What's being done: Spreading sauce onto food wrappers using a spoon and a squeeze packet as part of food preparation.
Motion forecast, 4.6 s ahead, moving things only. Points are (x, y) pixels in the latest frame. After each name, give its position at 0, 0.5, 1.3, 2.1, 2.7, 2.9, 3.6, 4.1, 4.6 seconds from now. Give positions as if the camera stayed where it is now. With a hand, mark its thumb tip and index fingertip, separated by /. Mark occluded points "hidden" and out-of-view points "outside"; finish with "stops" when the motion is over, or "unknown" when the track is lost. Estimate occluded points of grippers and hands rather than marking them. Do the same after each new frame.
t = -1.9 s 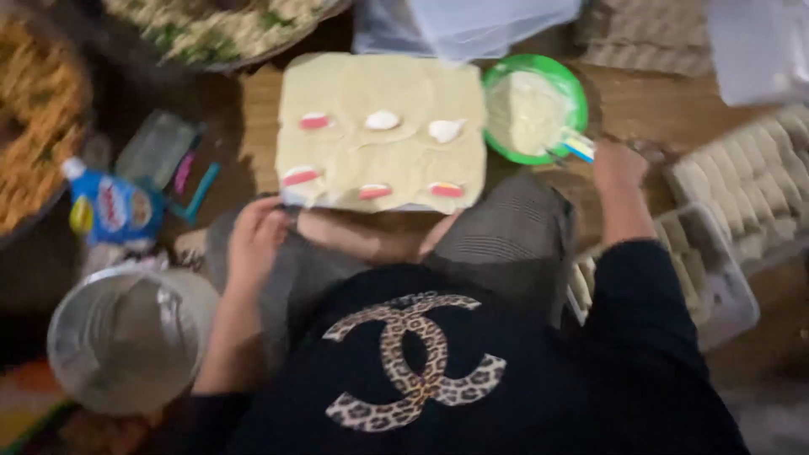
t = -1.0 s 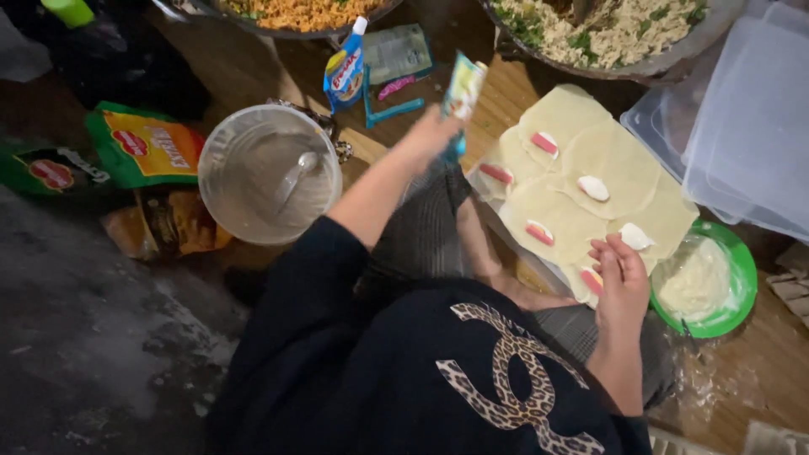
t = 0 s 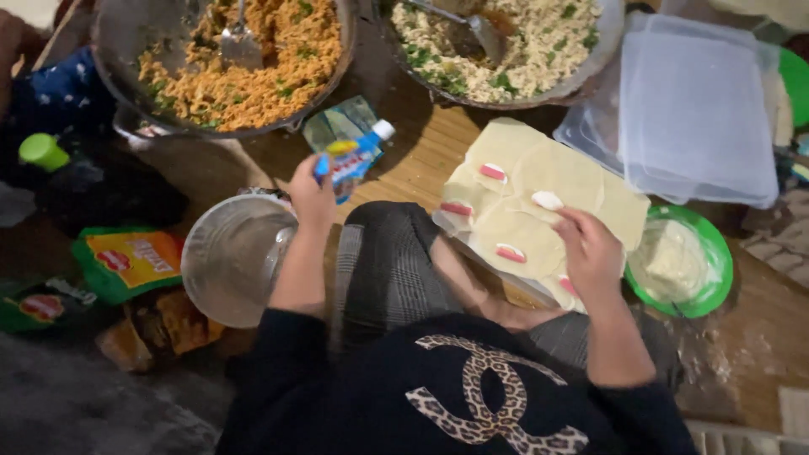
blue Enaak condensed milk pouch: (349, 162) (484, 244) (557, 270) (734, 271) (731, 285) (736, 287) (734, 286) (778, 277) (769, 288)
white pouch screw cap: (383, 129) (549, 234) (663, 267) hidden hidden hidden hidden hidden outside
left hand: (328, 169)/(321, 157) (453, 236)/(465, 225) (519, 236)/(501, 244) (751, 274)/(749, 238) (733, 254)/(746, 245) (737, 257)/(751, 246) (739, 260)/(751, 249) (777, 248)/(763, 221) (751, 267)/(747, 246)
right hand: (562, 219)/(560, 209) (535, 211)/(554, 227) (617, 260)/(617, 247) (731, 271)/(671, 250) (770, 291)/(707, 261) (767, 289)/(703, 266) (752, 293)/(708, 262) (662, 246)/(648, 239) (794, 278)/(805, 276)

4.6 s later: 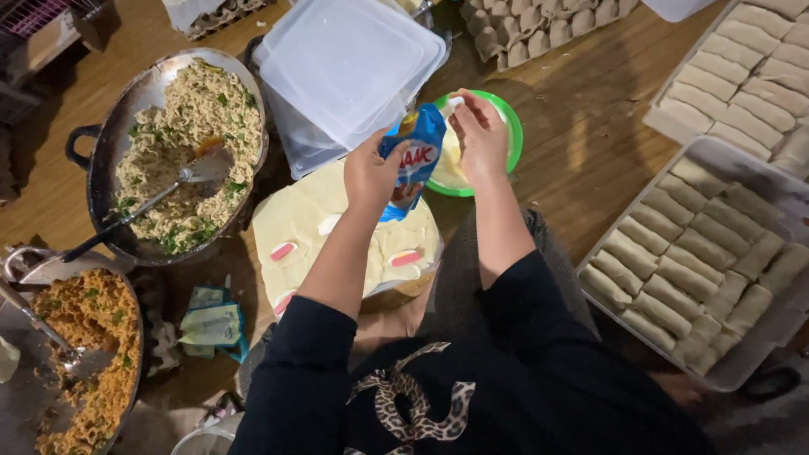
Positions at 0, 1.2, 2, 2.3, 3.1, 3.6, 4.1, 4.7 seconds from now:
blue Enaak condensed milk pouch: (411, 158) (347, 221) (190, 370) (193, 380) (180, 386) stops
white pouch screw cap: (455, 102) (385, 172) (161, 344) (155, 367) (137, 374) stops
left hand: (409, 145)/(396, 133) (323, 219)/(321, 202) (164, 389)/(159, 384) (167, 409)/(158, 411) (176, 336)/(158, 330) (357, 251)/(350, 247) (287, 261)/(284, 259) (257, 299)/(256, 299)
right hand: (457, 106)/(463, 94) (376, 176)/(376, 163) (431, 153)/(440, 118) (436, 131)/(395, 126) (392, 158)/(338, 150) (381, 205)/(325, 177) (352, 184)/(342, 163) (501, 168)/(512, 169)

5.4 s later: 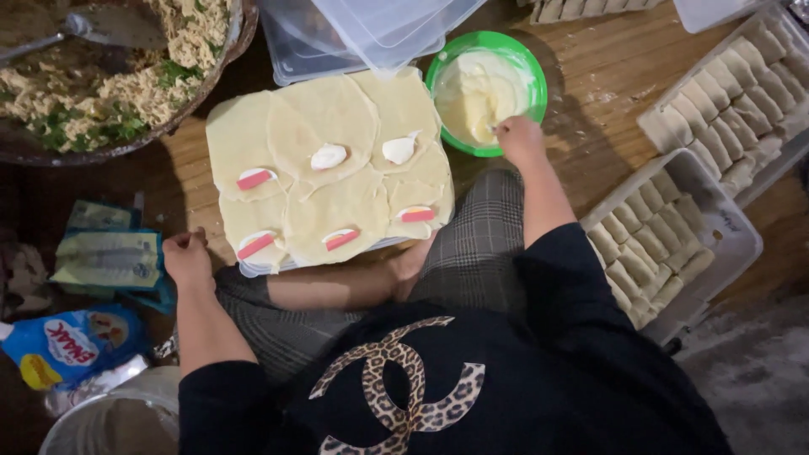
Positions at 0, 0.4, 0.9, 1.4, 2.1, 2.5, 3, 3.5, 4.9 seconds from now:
metal spoon: (493, 128) (503, 114) (490, 129) (520, 119) (504, 134) (500, 132) (512, 135) (511, 110) (526, 121)
right hand: (499, 129)/(497, 132) (512, 117)/(503, 116) (498, 129)/(494, 131) (527, 121)/(528, 127) (511, 134)/(509, 136) (506, 131)/(502, 135) (523, 139)/(524, 146) (521, 118)/(512, 117) (536, 124)/(539, 131)

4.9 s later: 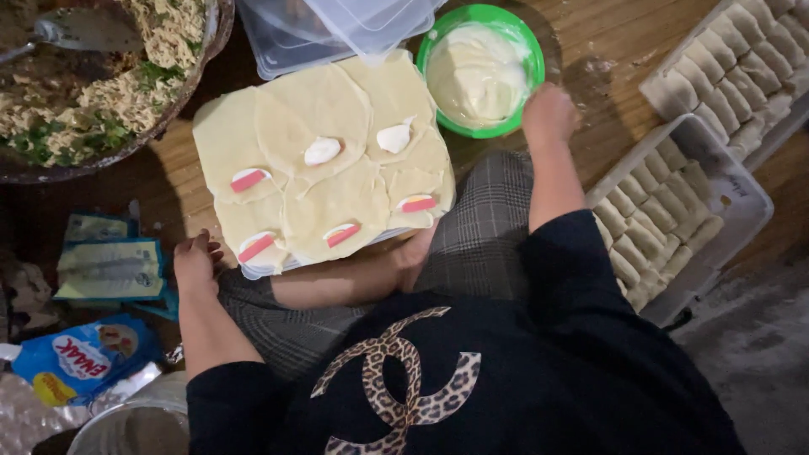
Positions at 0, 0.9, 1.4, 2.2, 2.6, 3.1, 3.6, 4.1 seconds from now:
metal spoon: (526, 96) (502, 103) (513, 107) (488, 117) (496, 114) (529, 78) (514, 87) (500, 97)
left hand: (202, 230)/(202, 239) (201, 230)/(200, 239) (201, 228)/(200, 238) (201, 229)/(202, 238) (203, 228)/(202, 236) (204, 228)/(205, 235) (203, 229)/(206, 232) (145, 279)/(153, 285)
right hand: (537, 99)/(541, 106) (508, 105)/(505, 110) (524, 111)/(528, 116) (498, 115)/(496, 119) (513, 109)/(508, 113) (542, 75)/(544, 86) (509, 89)/(514, 96) (510, 98)/(503, 95)

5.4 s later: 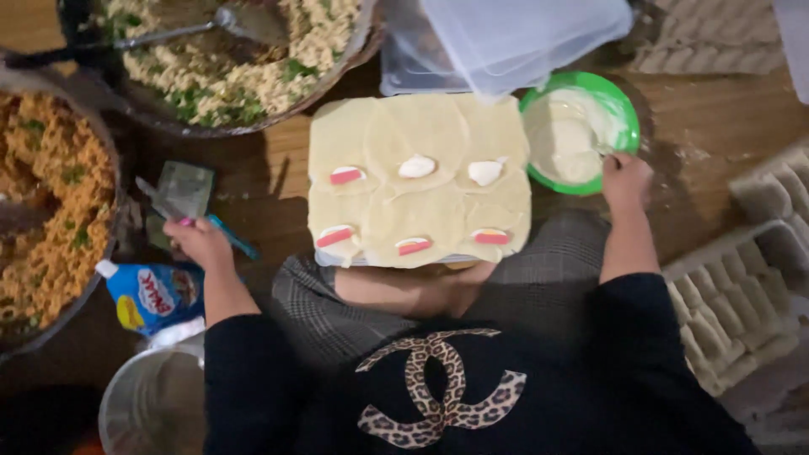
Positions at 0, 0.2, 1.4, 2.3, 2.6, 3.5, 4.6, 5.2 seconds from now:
metal spoon: (603, 154) (615, 152) (591, 140) (568, 127) (550, 135) (604, 148) (603, 113) (564, 94)
small knife with pink handle: (171, 210) (165, 194) (528, 10) hidden hidden hidden hidden hidden
left hand: (202, 226)/(171, 220) (183, 215)/(178, 205) (271, 222)/(263, 205) (273, 258)/(271, 255) stops
right hand: (608, 158)/(609, 156) (625, 157)/(620, 159) (601, 146)/(588, 143) (584, 135)/(578, 139) (579, 150)/(576, 153) (615, 159)/(606, 162) (626, 95)/(626, 103) (599, 105)/(593, 115)

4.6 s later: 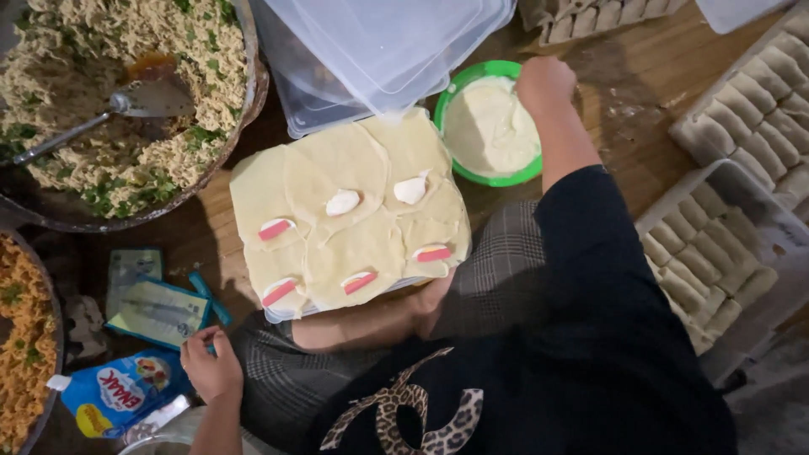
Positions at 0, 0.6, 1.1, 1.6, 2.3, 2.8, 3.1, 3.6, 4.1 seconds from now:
metal spoon: (513, 104) (465, 98) (473, 110) (517, 137) (529, 145) (516, 146) (512, 146) (533, 145) (520, 141)
right hand: (529, 82)/(533, 89) (503, 100)/(499, 112) (488, 111)/(499, 116) (539, 143)/(531, 147) (551, 151)/(542, 152) (527, 149)/(515, 146) (519, 150)/(511, 149) (545, 144)/(543, 150) (529, 146)/(525, 145)

